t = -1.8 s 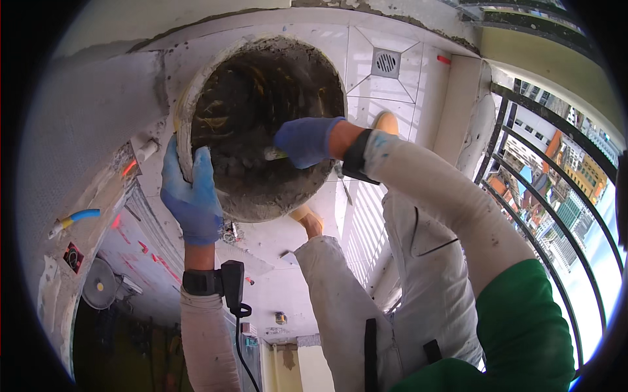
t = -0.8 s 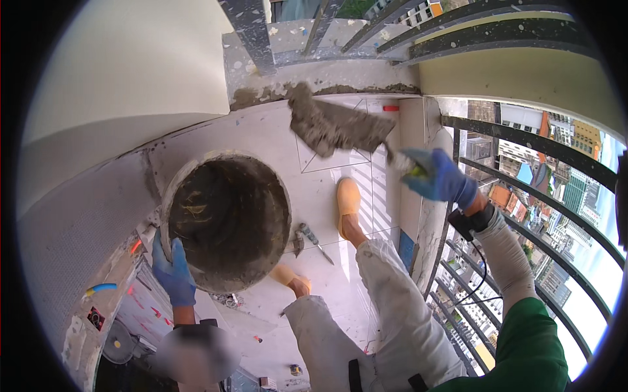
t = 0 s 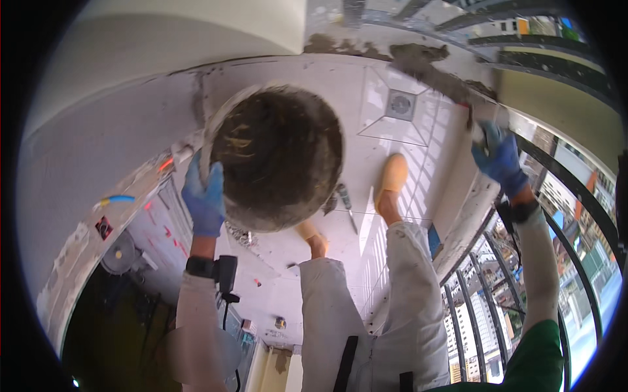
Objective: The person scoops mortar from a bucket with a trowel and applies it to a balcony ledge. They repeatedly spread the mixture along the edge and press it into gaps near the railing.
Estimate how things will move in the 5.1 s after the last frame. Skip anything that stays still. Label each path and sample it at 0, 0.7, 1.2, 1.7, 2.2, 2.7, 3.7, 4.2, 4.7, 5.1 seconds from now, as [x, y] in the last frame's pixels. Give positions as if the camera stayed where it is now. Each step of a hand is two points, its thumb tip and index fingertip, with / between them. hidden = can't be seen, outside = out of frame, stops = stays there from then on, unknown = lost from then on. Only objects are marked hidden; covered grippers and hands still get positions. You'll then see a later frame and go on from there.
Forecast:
mortar-stained plastic bucket: [275, 157] [252, 176] [246, 180] [253, 176] [259, 170] [264, 166] [238, 146] [240, 145] [243, 142] [245, 147]
trowel with yellow-green handle: [456, 93] [320, 153] [252, 197] [391, 147] [483, 94] [469, 119] [465, 122] [469, 104] [477, 100] [468, 83]
left hand: [213, 169]/[199, 154] [219, 190]/[203, 176] [200, 202]/[188, 189] [195, 190]/[184, 178] [199, 184]/[183, 172] [204, 179]/[184, 167] [170, 163]/[167, 148] [168, 158]/[174, 153] [170, 152]/[172, 148] [178, 174]/[169, 159]
right hand: [475, 142]/[471, 122] [286, 155]/[288, 148] [267, 202]/[259, 197] [409, 190]/[410, 165] [493, 127]/[493, 109] [469, 141]/[472, 139] [469, 153]/[473, 136] [480, 132]/[482, 120] [486, 117]/[481, 116] [472, 96]/[469, 101]

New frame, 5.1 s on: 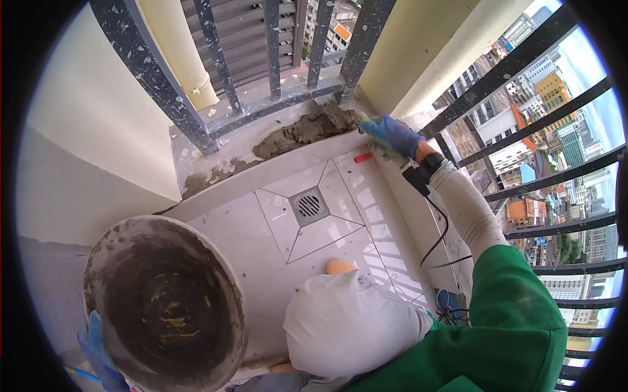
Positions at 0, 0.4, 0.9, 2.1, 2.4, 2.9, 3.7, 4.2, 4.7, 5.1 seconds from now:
mortar-stained plastic bucket: [165, 304] [165, 305] [165, 308] [167, 313] stops
trowel with yellow-green handle: [349, 120] [336, 122] [318, 129] [333, 114] [301, 115] [341, 118] [270, 141] [317, 112] [311, 119] [293, 119]
left hand: [101, 330]/[93, 315] [109, 345]/[93, 323] [100, 332]/[92, 317] [97, 332]/[101, 331] [95, 326]/[101, 325] [95, 329]/[100, 325] [96, 327]/[102, 321] [101, 334]/[104, 329] [98, 331]/[105, 321] [102, 337]/[100, 323]
right hand: [361, 126]/[366, 135] [341, 138]/[348, 149] [332, 147]/[339, 144] [343, 128]/[350, 122] [301, 129]/[308, 132] [350, 132]/[358, 135] [284, 158]/[293, 159] [336, 118]/[339, 112] [348, 116]/[337, 100] [327, 113]/[320, 104]

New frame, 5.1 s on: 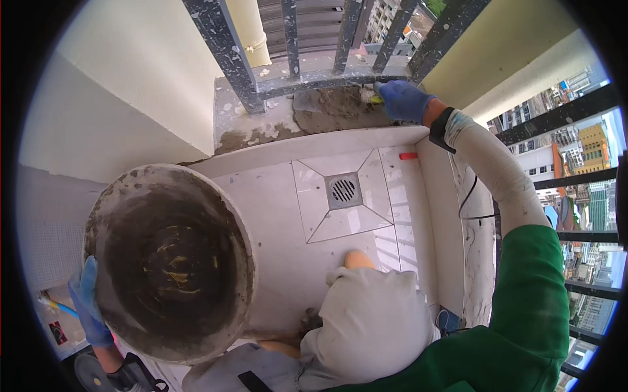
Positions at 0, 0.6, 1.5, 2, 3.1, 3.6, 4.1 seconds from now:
trowel with yellow-green handle: [351, 99] [376, 103] [388, 104] [391, 109] [308, 125] [315, 120] [389, 111]
left hand: [93, 269]/[96, 255] [94, 269]/[102, 267] [93, 271]/[101, 263] [94, 271]/[100, 259] [93, 265]/[98, 255] [91, 263]/[97, 253] [94, 270]/[100, 260]
right hand: [386, 103]/[380, 91] [389, 110]/[394, 106] [283, 145]/[285, 144] [408, 128]/[412, 113] [311, 155]/[320, 159] [327, 152]/[335, 148] [391, 141]/[394, 146]

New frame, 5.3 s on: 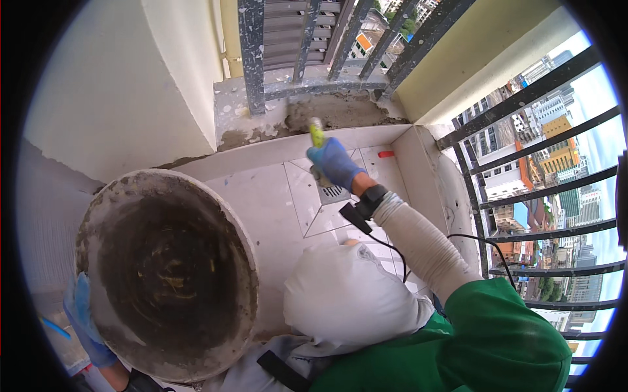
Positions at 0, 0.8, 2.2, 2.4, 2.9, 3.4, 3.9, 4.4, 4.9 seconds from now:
trowel with yellow-green handle: [312, 123] [321, 154] [391, 114] [415, 112] [392, 133] [412, 134] [411, 140] [406, 155] [369, 126]
left hand: [87, 306]/[75, 280] [87, 274]/[93, 276] [78, 266]/[92, 267] [77, 269]/[88, 267] [87, 304]/[74, 278] [89, 302]/[76, 272] [90, 291]/[83, 269] [89, 297]/[79, 271] [78, 269]/[88, 271]
right hand: [305, 153]/[308, 162] [373, 181]/[354, 184] [430, 108]/[426, 103] [449, 122]/[446, 116] [405, 154]/[409, 159] [436, 150]/[441, 157] [422, 163]/[414, 165] [419, 170]/[415, 179] [358, 129]/[346, 135]

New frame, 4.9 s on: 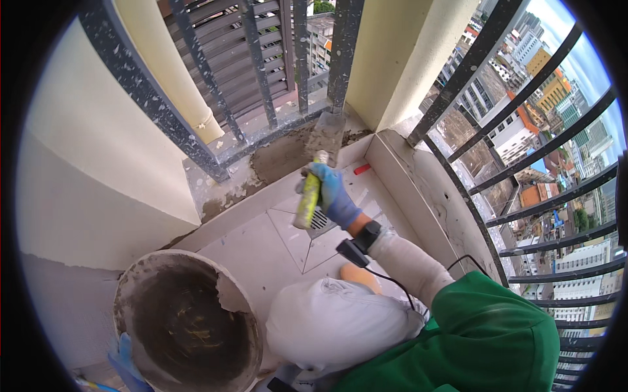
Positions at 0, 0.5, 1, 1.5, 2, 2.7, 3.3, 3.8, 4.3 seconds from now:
trowel with yellow-green handle: [321, 157] [321, 145] [312, 143] [268, 168] [282, 159] [288, 148] [255, 204] [310, 156] [335, 125]
right hand: [312, 164]/[305, 171] [315, 139]/[305, 144] [302, 135]/[293, 142] [249, 168]/[240, 178] [266, 160]/[256, 171] [273, 141]/[262, 149] [247, 209]/[245, 219] [321, 154]/[328, 166] [345, 128]/[359, 134]

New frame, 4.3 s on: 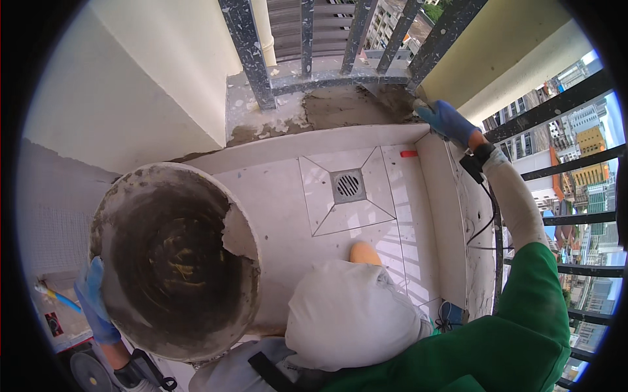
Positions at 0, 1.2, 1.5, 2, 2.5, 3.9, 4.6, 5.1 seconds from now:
mortar-stained plastic bucket: [176, 263] [184, 240] [177, 252] [175, 253] [178, 250] [173, 255] [172, 256] [177, 258]
trowel with yellow-green handle: [404, 102] [307, 208] [337, 105] [346, 110] [341, 114] [358, 112] [396, 107] [383, 102]
left hand: [95, 263]/[104, 253] [112, 224]/[114, 218] [99, 245]/[108, 249] [95, 248]/[106, 248] [96, 243]/[107, 249] [93, 255]/[105, 255] stops
right hand: [414, 109]/[423, 120] [358, 183]/[358, 180] [380, 132]/[371, 117] [378, 118]/[377, 102] [368, 114]/[374, 101] [385, 114]/[390, 105] [413, 116]/[420, 111] [393, 108]/[402, 103]

